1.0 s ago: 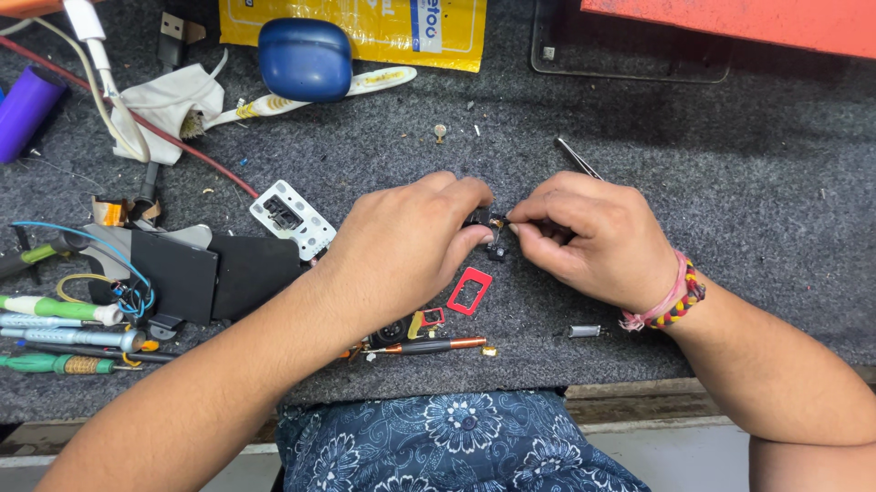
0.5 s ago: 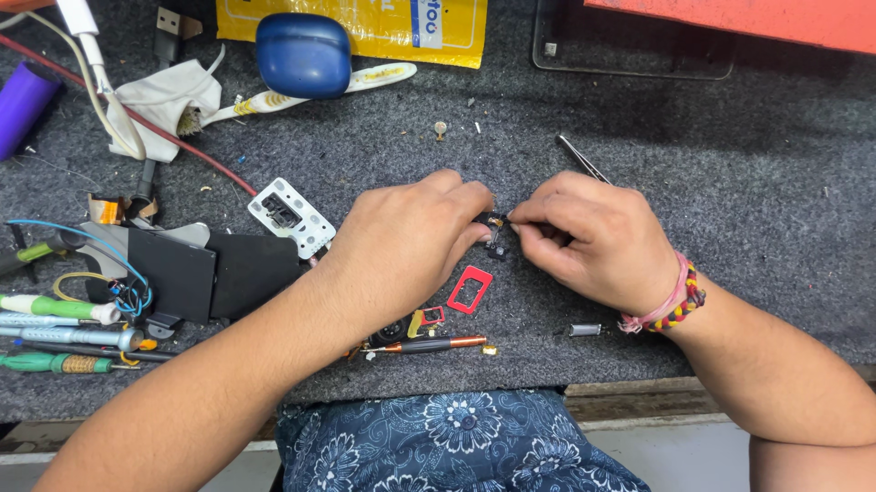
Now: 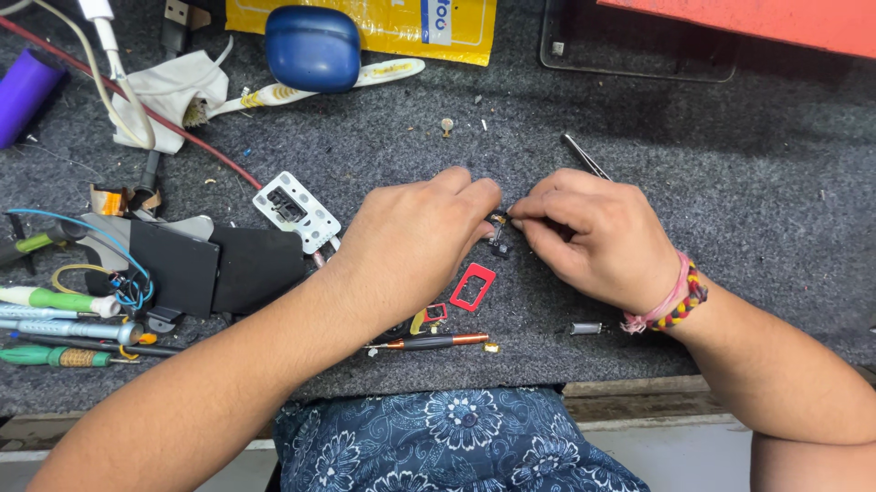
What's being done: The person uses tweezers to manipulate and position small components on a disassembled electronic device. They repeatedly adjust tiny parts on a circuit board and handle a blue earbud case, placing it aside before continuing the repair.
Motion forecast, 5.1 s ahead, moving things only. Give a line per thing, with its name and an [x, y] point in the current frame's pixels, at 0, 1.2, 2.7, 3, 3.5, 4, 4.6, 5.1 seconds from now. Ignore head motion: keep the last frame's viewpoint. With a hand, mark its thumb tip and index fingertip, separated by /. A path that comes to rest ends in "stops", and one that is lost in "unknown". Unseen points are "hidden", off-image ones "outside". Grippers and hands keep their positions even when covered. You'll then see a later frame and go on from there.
small black electronic device with circuit board: [498, 223] [506, 219] [512, 200] [511, 198] [513, 209] stops
left hand: [491, 234]/[481, 209] [495, 232]/[483, 216] [511, 216]/[523, 210] [510, 217]/[527, 207] [502, 224]/[521, 214] [510, 216]/[520, 210] [511, 217]/[526, 214] [505, 224]/[526, 205]
right hand: [529, 227]/[519, 213] [538, 224]/[537, 213] [527, 207]/[530, 192] [525, 211]/[523, 196] [535, 215]/[532, 198] [525, 207]/[535, 197] [523, 209]/[534, 199] [525, 214]/[531, 202]

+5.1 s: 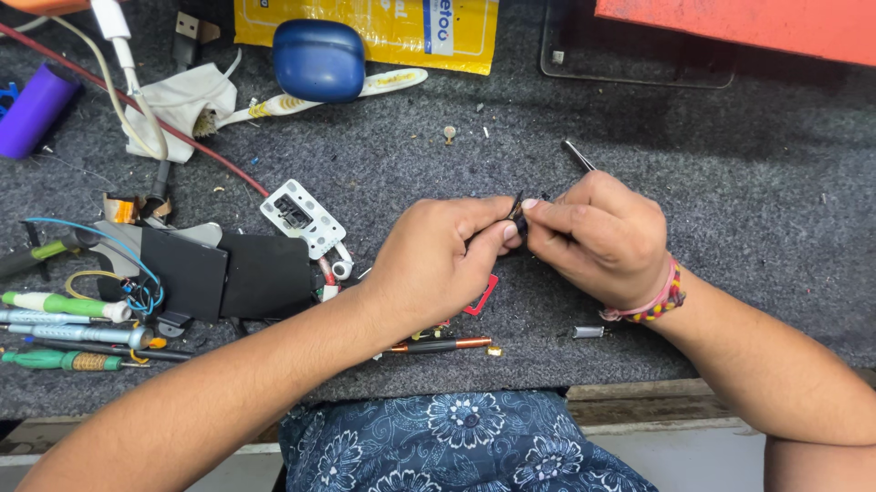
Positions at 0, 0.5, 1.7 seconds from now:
left hand: [508, 229]/[529, 210] [506, 238]/[531, 224] [507, 241]/[515, 240]
right hand: [528, 219]/[534, 207] [544, 225]/[541, 212] [544, 230]/[537, 217]

